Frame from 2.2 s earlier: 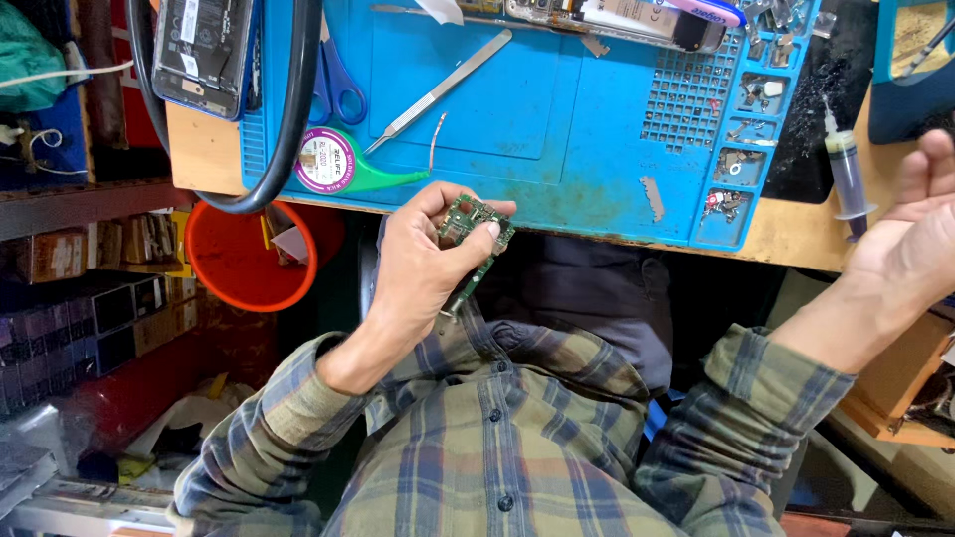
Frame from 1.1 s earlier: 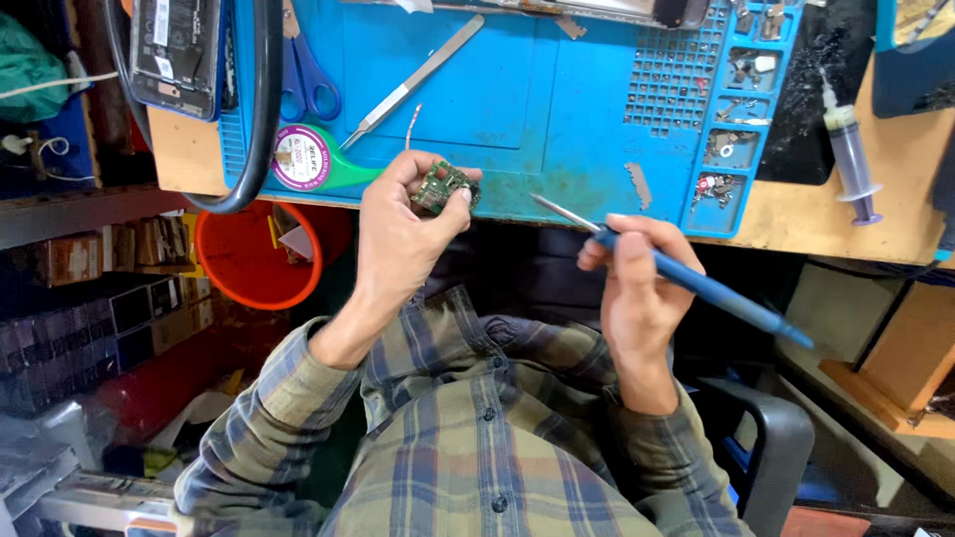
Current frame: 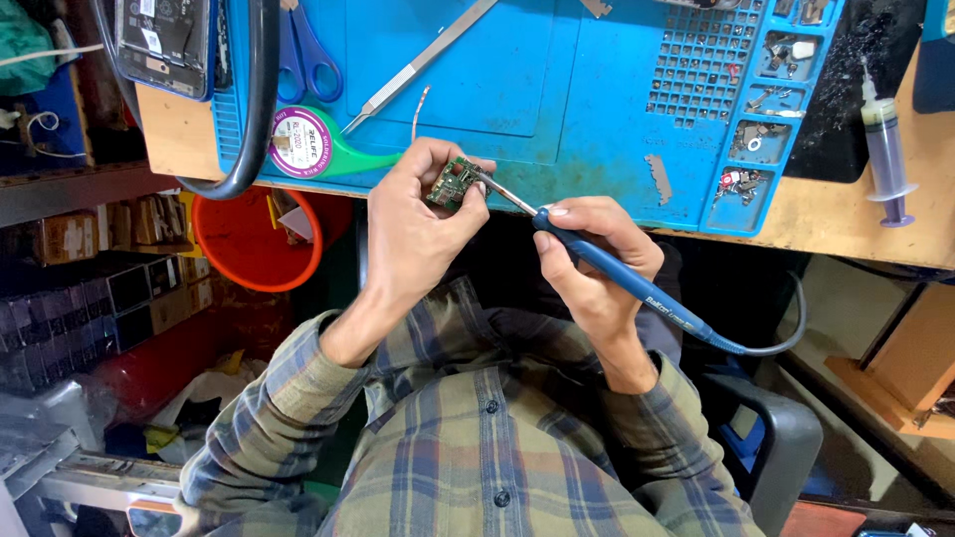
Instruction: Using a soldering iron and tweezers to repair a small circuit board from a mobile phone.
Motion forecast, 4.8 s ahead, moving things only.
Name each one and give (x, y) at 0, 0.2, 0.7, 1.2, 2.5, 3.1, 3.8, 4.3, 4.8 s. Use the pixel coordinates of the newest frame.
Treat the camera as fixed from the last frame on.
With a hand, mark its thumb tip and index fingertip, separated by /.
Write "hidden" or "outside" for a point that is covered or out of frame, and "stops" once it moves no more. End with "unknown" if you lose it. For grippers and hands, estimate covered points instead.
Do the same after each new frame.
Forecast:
small green circuit board with copper foil: (457, 183) (454, 184) (453, 183) (456, 182) (456, 193) (454, 192) (460, 201) (518, 257) (516, 255)
blue soldering iron: (600, 261) (600, 261) (594, 267) (586, 271) (588, 288) (591, 285) (621, 300) (636, 301) (637, 296)
left hand: (479, 190)/(471, 174) (479, 191)/(471, 175) (481, 189)/(470, 176) (481, 186)/(470, 172) (476, 198)/(468, 182) (473, 201)/(467, 184) (479, 200)/(470, 182) (519, 253)/(517, 246) (505, 266)/(496, 260)
right hand: (533, 233)/(555, 221) (534, 232)/(554, 220) (532, 235)/(552, 224) (528, 238)/(551, 226) (524, 251)/(542, 237) (525, 251)/(542, 238) (554, 255)/(575, 242) (530, 290)/(609, 231) (541, 272)/(610, 224)

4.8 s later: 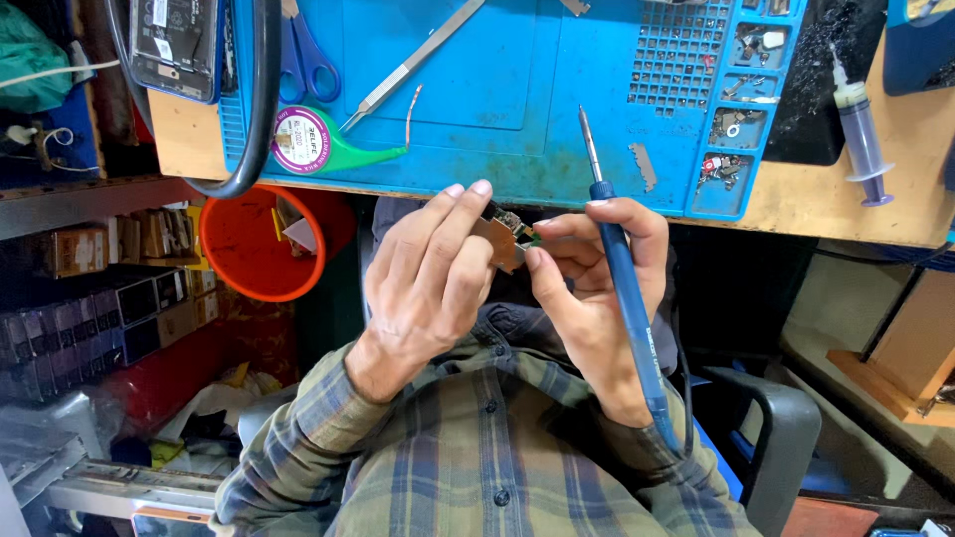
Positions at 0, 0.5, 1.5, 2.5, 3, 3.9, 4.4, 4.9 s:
small green circuit board with copper foil: (506, 239) (534, 141) (537, 130) (537, 130) (537, 130) (537, 123) (534, 115) (540, 128)
blue soldering iron: (622, 273) (621, 175) (610, 205) (714, 193) (763, 166) (712, 165) (707, 153) (715, 159)
metal tweezers: (416, 61) (416, 61) (498, 158) (456, 118) (454, 119) (465, 130) (464, 127) (474, 141)
left hand: (492, 241)/(484, 237) (524, 156)/(506, 118) (473, 149)/(478, 147) (506, 117)/(503, 93) (508, 122)/(504, 97) (509, 123)/(509, 98) (510, 119)/(508, 94) (514, 135)/(521, 112)
right hand: (530, 254)/(594, 203) (568, 134)/(612, 102) (553, 189)/(572, 184) (694, 162)/(688, 135) (710, 139)/(710, 138) (623, 138)/(635, 138) (607, 124)/(625, 127) (631, 132)/(651, 132)

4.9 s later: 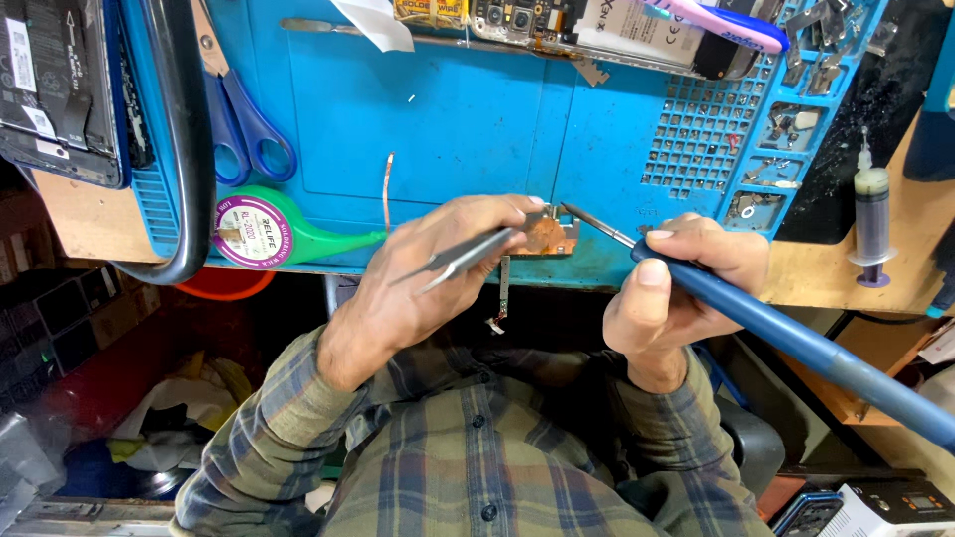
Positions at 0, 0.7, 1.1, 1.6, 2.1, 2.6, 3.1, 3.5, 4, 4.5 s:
small green circuit board with copper foil: (543, 233) (553, 258) stops
blue soldering iron: (743, 309) (735, 363) (726, 362) (723, 358) (720, 352) (718, 348) (748, 352) (713, 341) (708, 337) (633, 303)
metal tweezers: (467, 254) (496, 278) (496, 280) (497, 286) (498, 280) (503, 281) (506, 281) (489, 280) (484, 269) (478, 196)
left hand: (515, 245)/(523, 221) (530, 268)/(543, 243) (530, 265)/(544, 247) (524, 270)/(550, 246) (532, 267)/(544, 243) (532, 269)/(544, 244) (537, 269)/(546, 241) (532, 263)/(536, 241) (517, 250)/(516, 226) (430, 231)/(424, 219)
right hand: (652, 263)/(668, 245) (643, 296)/(650, 283) (629, 297)/(637, 280) (626, 292)/(633, 277) (624, 291)/(632, 273) (624, 286)/(631, 274) (667, 299)/(682, 290) (679, 297)/(694, 275) (666, 292)/(682, 274) (558, 286)/(604, 259)

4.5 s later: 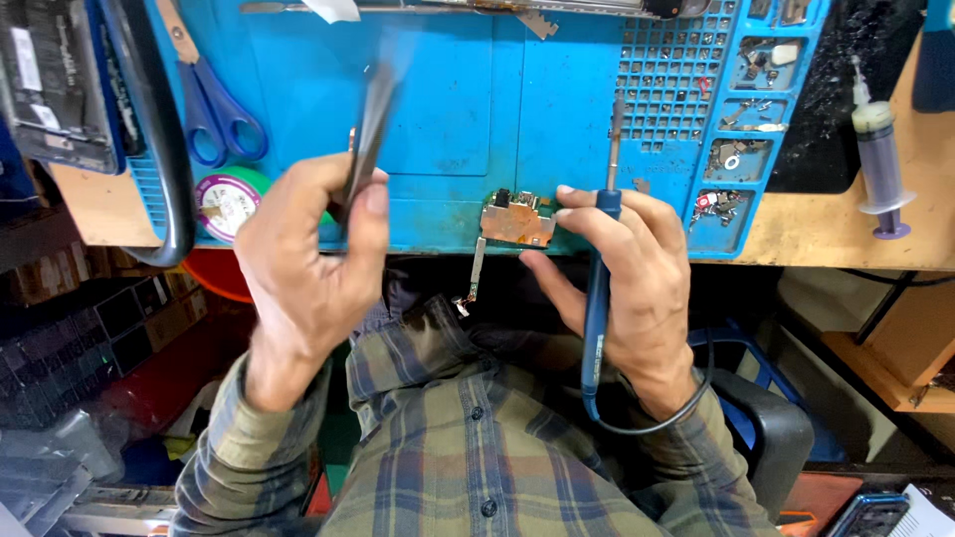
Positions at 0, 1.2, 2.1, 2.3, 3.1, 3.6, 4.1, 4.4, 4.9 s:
small green circuit board with copper foil: (518, 219) (528, 285) (579, 471) (575, 482) (539, 479) (538, 479) (518, 425) (423, 301) (480, 232)
blue soldering iron: (601, 261) (656, 316) (795, 529) outside (726, 516) (713, 458) (662, 446) outside (929, 328)
metal tweezers: (372, 127) (346, 128) stops
flux syringe with purple plunger: (879, 158) (879, 158) (879, 158) (879, 158) (879, 158) (879, 158) (879, 158) (885, 151) (893, 173)
left hand: (376, 190)/(377, 183) (492, 295)/(492, 289) (514, 455)/(516, 439) (512, 467)/(515, 423) (513, 456)/(506, 434) (524, 481)/(485, 417) (510, 447)/(515, 364) (413, 297)/(424, 273) (465, 232)/(459, 196)
right hand: (527, 249)/(567, 216) (563, 296)/(626, 255) (638, 484)/(784, 497) (632, 491)/(778, 516) (593, 461)/(703, 495) (597, 424)/(685, 388) (570, 405)/(652, 398) (945, 250)/outside (890, 247)/(930, 280)

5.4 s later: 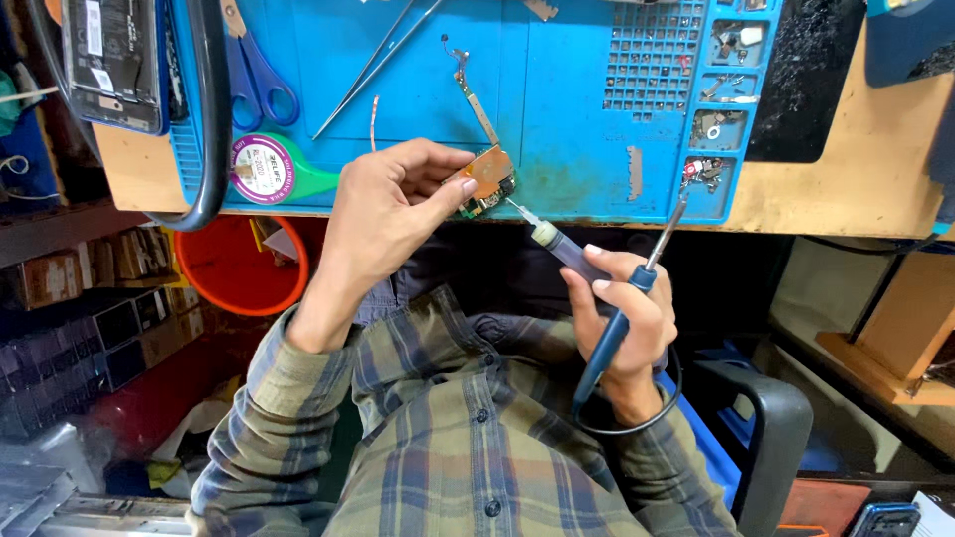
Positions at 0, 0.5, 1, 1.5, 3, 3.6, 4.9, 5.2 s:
blue soldering iron: (625, 310) (605, 305) (616, 317) (817, 230) (716, 247) (691, 216) (650, 234) (651, 235)
flux syringe with purple plunger: (567, 251) (554, 247) (561, 254) (805, 146) stops
small blue and yellow box: outside outside outside outside outside (530, 67) stops
left hand: (472, 183)/(476, 158) (471, 180)/(475, 155) (470, 179)/(474, 155) (467, 191)/(471, 169) (431, 6)/outside (473, 200)/(471, 151) (474, 203)/(456, 171) (479, 219)/(459, 185)
right hand: (562, 267)/(597, 287) (549, 263)/(576, 282) (562, 269)/(591, 292) (806, 160)/(846, 165) (690, 207)/(713, 183) (711, 230)/(705, 205) (607, 187)/(623, 171) (608, 186)/(625, 171)

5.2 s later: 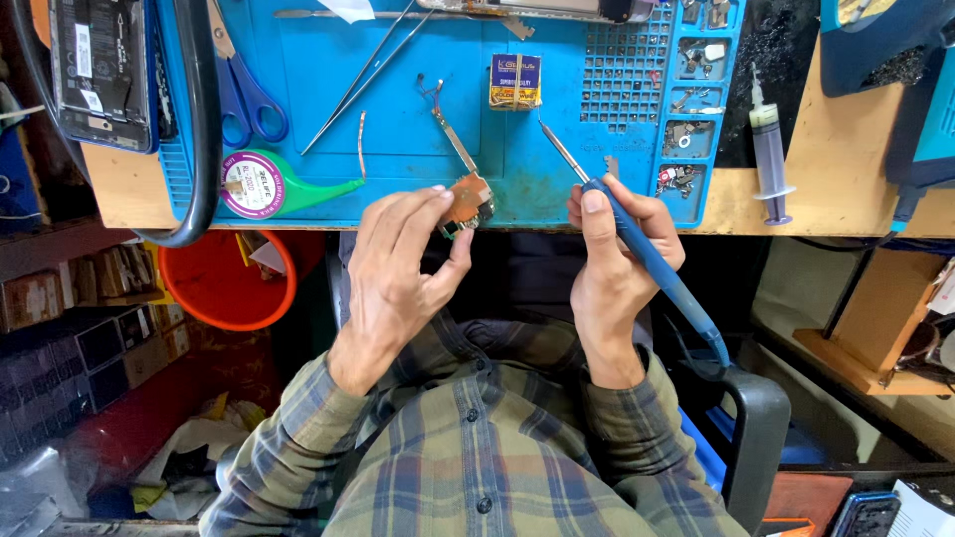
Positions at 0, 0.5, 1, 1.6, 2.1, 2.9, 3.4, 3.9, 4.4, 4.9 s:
blue soldering iron: (634, 239) (634, 239) (631, 237) (636, 233) (645, 242) (617, 257) (609, 250) (665, 260) (607, 315) (590, 313)
left hand: (469, 228)/(449, 195) (471, 236)/(455, 201) (471, 233)/(452, 197) (479, 243)/(466, 216) (478, 247)/(484, 231) (455, 254)/(473, 243) stops
right hand: (592, 193)/(607, 179) (594, 194)/(609, 177) (590, 193)/(606, 177) (659, 226)/(622, 226) (666, 233)/(626, 232) (569, 214)/(596, 202) (568, 207)/(594, 192) (629, 228)/(636, 228) (546, 287)/(567, 282) (533, 284)/(546, 279)

